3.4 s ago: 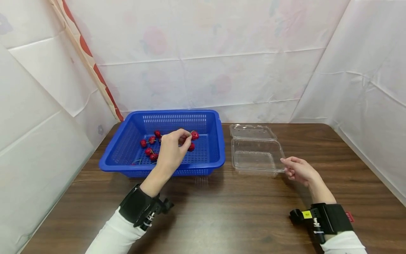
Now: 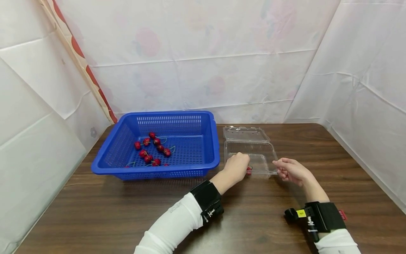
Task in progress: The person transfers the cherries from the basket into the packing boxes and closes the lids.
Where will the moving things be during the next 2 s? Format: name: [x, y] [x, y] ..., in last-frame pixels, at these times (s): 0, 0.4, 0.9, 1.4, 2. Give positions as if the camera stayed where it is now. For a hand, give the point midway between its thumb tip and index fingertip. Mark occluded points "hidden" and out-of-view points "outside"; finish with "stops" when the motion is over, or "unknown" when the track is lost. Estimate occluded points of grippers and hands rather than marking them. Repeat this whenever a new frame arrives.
left hand: [239, 167] [240, 167] [242, 167] [242, 159] [225, 149]

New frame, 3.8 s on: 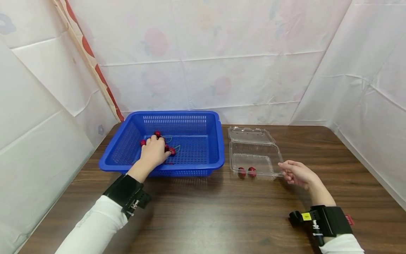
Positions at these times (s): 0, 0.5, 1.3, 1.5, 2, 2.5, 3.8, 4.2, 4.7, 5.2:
pair of red cherries: hidden hidden [155, 157] [155, 157] [156, 157] [160, 153] [183, 142] [194, 141] [209, 137] [226, 141]
left hand: [161, 148] [152, 153] [147, 149] [146, 149] [147, 150] [152, 150] [179, 149] [189, 150] [203, 149] [221, 151]

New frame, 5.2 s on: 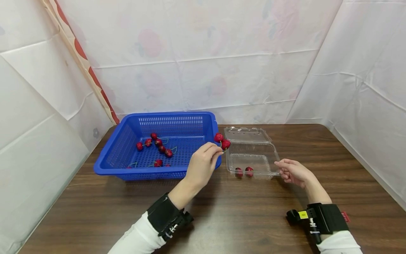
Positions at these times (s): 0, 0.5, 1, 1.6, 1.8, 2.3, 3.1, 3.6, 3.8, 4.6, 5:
pair of red cherries: [222, 141] [238, 143] [246, 151] [246, 156] [245, 156] [244, 162] [245, 163] [244, 162] [243, 162] stops
left hand: [218, 152] [233, 156] [242, 162] [242, 164] [241, 165] [238, 166] [239, 166] [243, 163] [245, 162] [230, 152] [212, 149]

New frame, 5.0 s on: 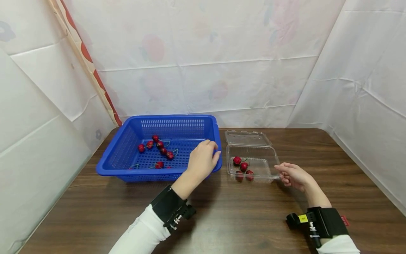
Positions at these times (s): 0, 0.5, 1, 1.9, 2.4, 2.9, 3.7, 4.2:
pair of red cherries: [164, 166] [164, 166] [164, 166] [164, 166] [165, 166] [164, 167] [169, 165] [175, 157]
left hand: [213, 151] [192, 152] [176, 160] [160, 162] [155, 163] [152, 160] [156, 159] [160, 159]

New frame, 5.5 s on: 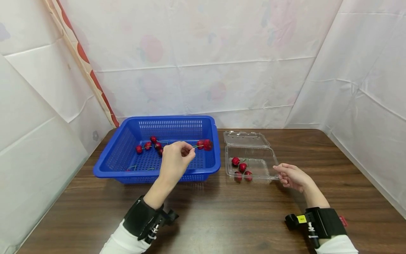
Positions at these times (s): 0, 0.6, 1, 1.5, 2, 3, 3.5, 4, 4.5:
pair of red cherries: [204, 145] [227, 147] [242, 151] [255, 157] [259, 162] [256, 170] stops
left hand: [188, 150] [209, 154] [224, 158] [238, 162] [242, 165] [242, 172] [243, 172] [246, 172] [249, 171]

